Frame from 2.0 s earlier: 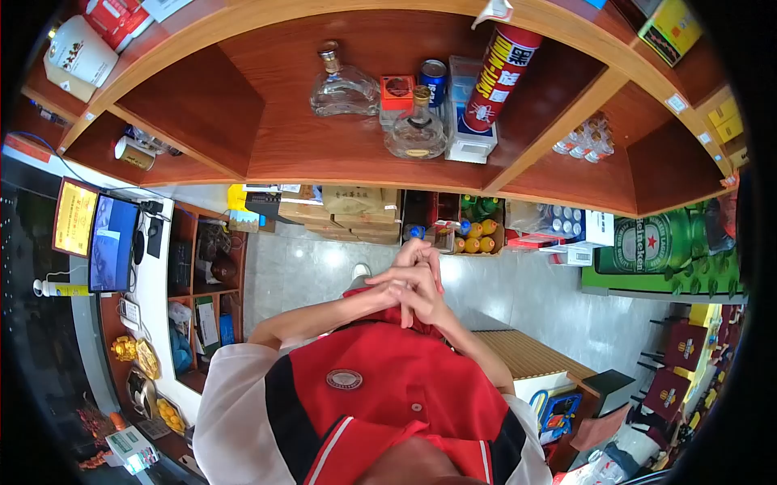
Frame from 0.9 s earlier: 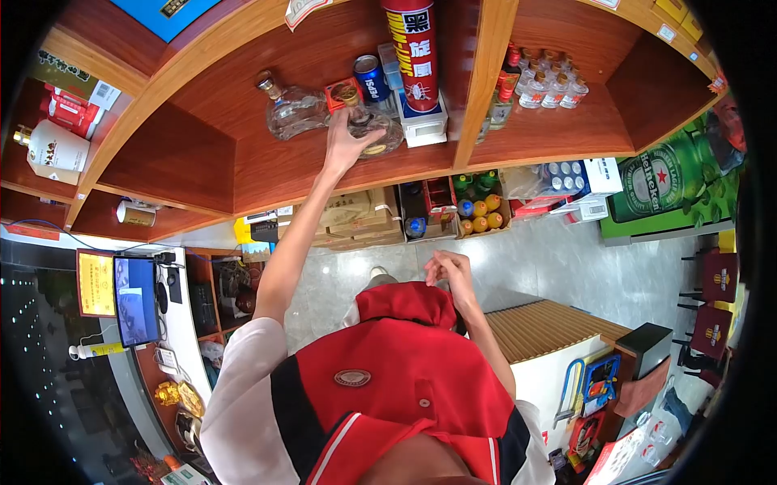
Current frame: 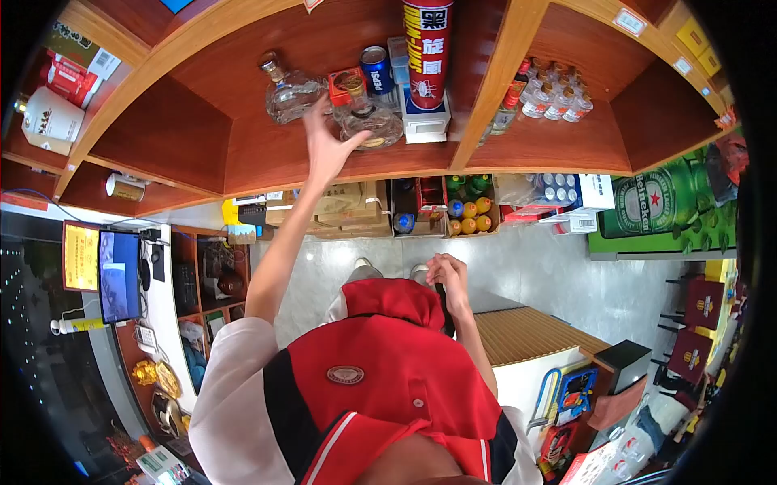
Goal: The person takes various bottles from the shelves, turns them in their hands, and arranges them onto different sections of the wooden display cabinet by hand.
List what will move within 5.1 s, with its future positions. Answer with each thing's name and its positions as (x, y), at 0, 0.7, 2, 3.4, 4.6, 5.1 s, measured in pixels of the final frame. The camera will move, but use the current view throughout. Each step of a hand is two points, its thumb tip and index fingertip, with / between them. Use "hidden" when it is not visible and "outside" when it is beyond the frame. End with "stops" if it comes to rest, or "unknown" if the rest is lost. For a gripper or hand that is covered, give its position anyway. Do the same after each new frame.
slim clear liquor bottle with gold cap and red-yellow label: hidden hidden (167, 155) (216, 201) (219, 113) (219, 114)
left hand: (369, 131)/(328, 98) (326, 295)/(332, 307) (154, 148)/(153, 143) (197, 189)/(194, 177) (219, 97)/(198, 97) (215, 154)/(193, 140)
right hand: (438, 254)/(429, 265) (387, 241)/(384, 249) (210, 242)/(210, 247) (262, 265)/(276, 248) (338, 282)/(338, 276) (314, 263)/(313, 260)

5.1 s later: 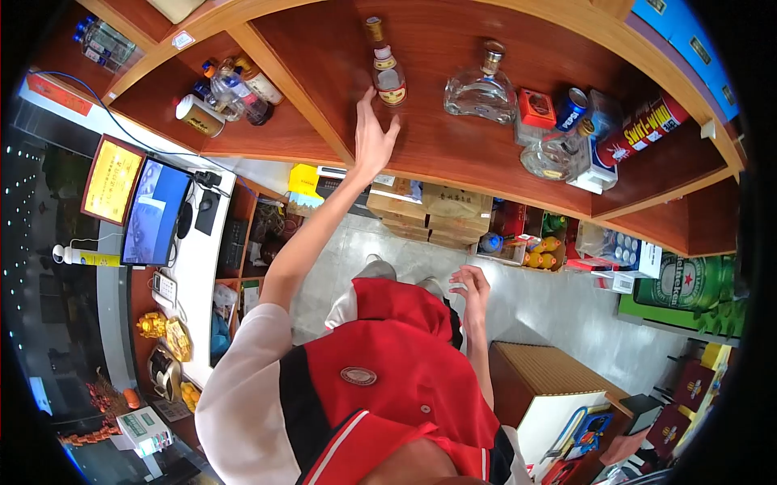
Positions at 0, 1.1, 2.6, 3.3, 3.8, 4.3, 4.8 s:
plastic bottle of dark liquid with orange cap: (240, 95) (240, 95) (442, 142) (417, 76) (559, 89) (557, 87) (543, 78)
left hand: (397, 117)/(370, 88) (246, 136)/(229, 134) (338, 189)/(340, 166) (309, 213)/(314, 209) (333, 216)/(340, 212) (325, 218)/(330, 217) (271, 131)/(264, 127)
right hand: (465, 272)/(460, 268) (375, 238)/(373, 237) (396, 167)/(440, 145) (399, 102)/(433, 84) (512, 89)/(563, 96) (528, 80)/(571, 95) (496, 81)/(556, 89)

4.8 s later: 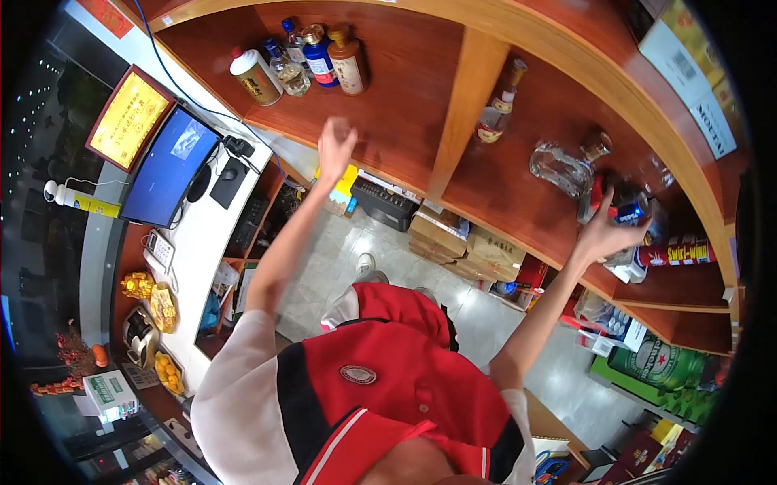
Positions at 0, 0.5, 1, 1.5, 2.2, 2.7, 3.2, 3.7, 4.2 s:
brown ceramic bottle with gold cap: (347, 63) (346, 50) (353, 55) (335, 108) (396, 216) (513, 193) (536, 140) (538, 129) (531, 132)
left hand: (354, 130)/(345, 122) (361, 58)/(327, 41) (365, 59)/(338, 44) (336, 85)/(326, 74) (369, 228)/(382, 160) (527, 211)/(513, 170) (551, 153)/(532, 118) (552, 143)/(533, 109) (543, 193)/(527, 142)
right hand: (610, 186)/(650, 216) (388, 221)/(393, 222) (355, 183)/(355, 185) (371, 135)/(336, 137) (412, 267)/(420, 236) (498, 249)/(520, 235) (517, 273)/(524, 266) (519, 279)/(523, 274) (490, 271)/(492, 266)

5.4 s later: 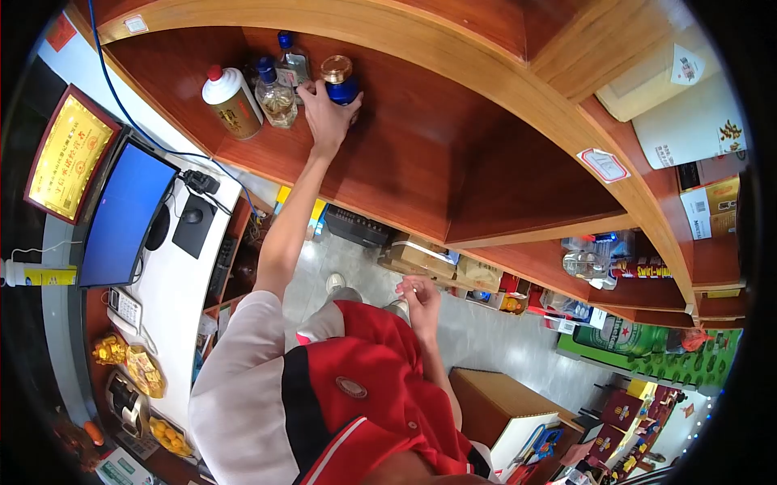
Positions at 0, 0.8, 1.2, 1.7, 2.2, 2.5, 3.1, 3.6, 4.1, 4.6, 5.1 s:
blue bottle with gold cap: (341, 87) (426, 277) (514, 282) (507, 218) (513, 218) hidden hidden hidden (518, 208) stops
round clear bottle with dark blue cap: (276, 97) (276, 97) (276, 97) (276, 97) (276, 97) (275, 93) (301, 112) (360, 190) (433, 285) (534, 261) (565, 237)
left hand: (361, 95)/(323, 75) (442, 282)/(413, 245) (508, 299)/(515, 272) (431, 281)/(433, 273) (318, 159)/(302, 144) (289, 102)/(253, 84) (312, 120)/(280, 94) (355, 197)/(350, 152) (455, 338)/(433, 249) (549, 293)/(547, 250) (570, 263)/(575, 230)
right hand: (404, 283)/(403, 280) (406, 317)/(450, 271) (497, 308)/(502, 276) (481, 240)/(503, 218) (488, 220)/(507, 194) (483, 226)/(508, 198) (448, 292)/(454, 288) (393, 248)/(397, 215) (455, 337)/(460, 293) (514, 298)/(545, 273) (547, 262)/(570, 259)

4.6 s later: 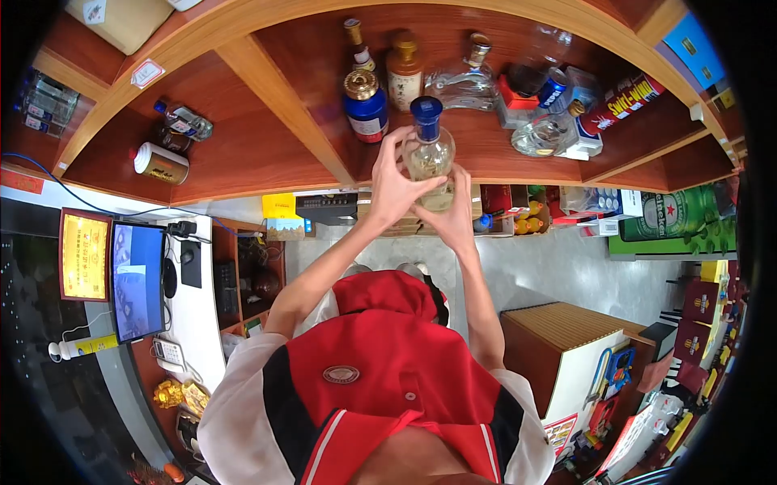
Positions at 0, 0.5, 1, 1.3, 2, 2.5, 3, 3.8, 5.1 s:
round clear bottle with dark blue cap: (429, 154) (485, 114) (501, 105) (500, 111) stops
white bottle with gold label and red cap: (160, 164) (160, 164) (160, 164) (160, 164) (157, 163) (157, 161) (179, 171) (240, 203) (443, 110)
left hand: (444, 180)/(409, 131) (499, 138)/(475, 96) (514, 131)/(496, 87) (490, 177)/(470, 141) (160, 159)/(132, 179) (162, 157)/(137, 173) (160, 169)/(150, 178) (197, 223)/(198, 184) (468, 128)/(431, 89)
right hand: (415, 205)/(445, 161) (470, 150)/(502, 135) (486, 144)/(510, 130) (480, 173)/(488, 169) (293, 250)/(300, 254) (274, 251)/(281, 253) (205, 222)/(212, 184) (267, 248)/(277, 194) (430, 148)/(462, 121)

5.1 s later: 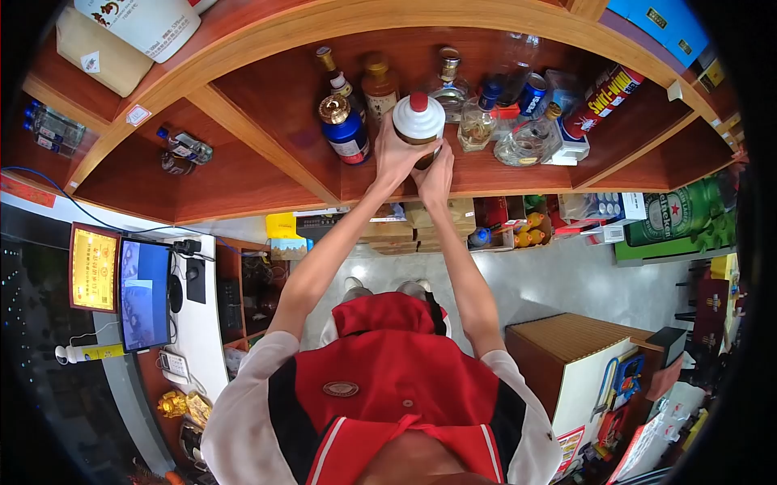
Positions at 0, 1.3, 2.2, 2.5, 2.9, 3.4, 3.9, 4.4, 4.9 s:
white bottle with gold label and red cap: (418, 127) (437, 123) stops
flat clear bottle with blue cap and blue-white label: (187, 147) (187, 147) (184, 145) (194, 171) (224, 186) (267, 231) (368, 187) (395, 134) (395, 115)
left hand: (439, 143)/(402, 108) (317, 217)/(315, 221) (186, 144)/(164, 142) (185, 164)/(169, 160) (198, 185)/(192, 168) (237, 259)/(224, 200) (375, 194)/(341, 163) (417, 141)/(375, 120) (406, 125)/(375, 98)
right hand: (410, 165)/(438, 136) (416, 208)/(431, 208) (295, 265)/(302, 269) (243, 234)/(250, 211) (234, 226)/(241, 198) (305, 248)/(294, 227) (381, 214)/(397, 186) (399, 162)/(418, 142) (387, 165)/(411, 140)

